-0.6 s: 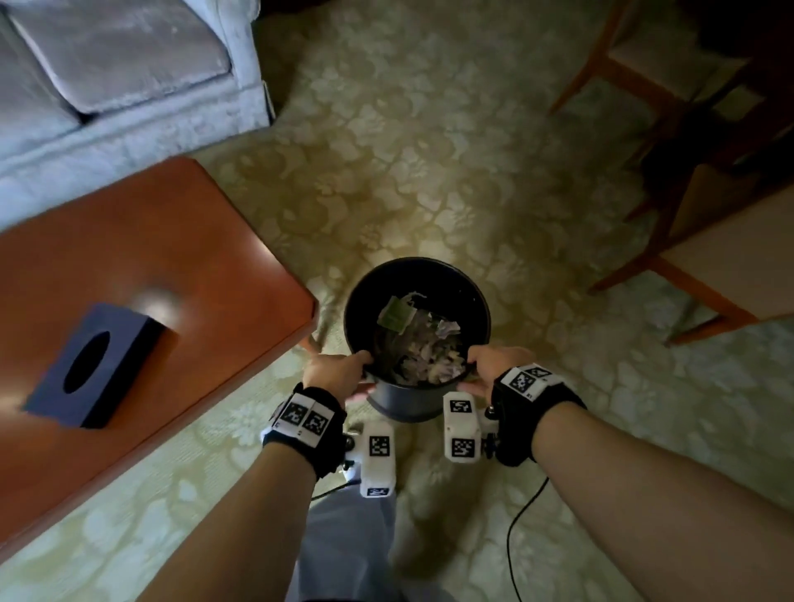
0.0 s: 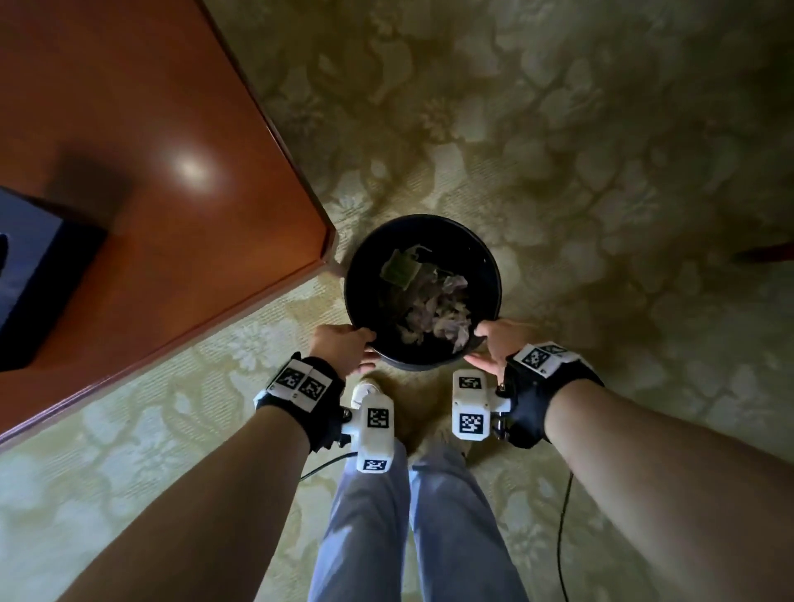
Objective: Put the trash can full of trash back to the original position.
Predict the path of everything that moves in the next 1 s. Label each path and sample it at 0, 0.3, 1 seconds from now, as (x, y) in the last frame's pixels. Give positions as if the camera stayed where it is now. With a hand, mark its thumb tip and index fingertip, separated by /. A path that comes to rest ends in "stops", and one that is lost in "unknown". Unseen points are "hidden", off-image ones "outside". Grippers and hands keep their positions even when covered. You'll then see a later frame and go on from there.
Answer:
black round trash can with trash: (422, 292) (418, 290) (399, 276)
left hand: (371, 336)/(373, 337) (381, 327)/(381, 328) (370, 306)/(369, 305)
right hand: (473, 331)/(472, 325) (459, 320)/(457, 316) (432, 301)/(430, 297)

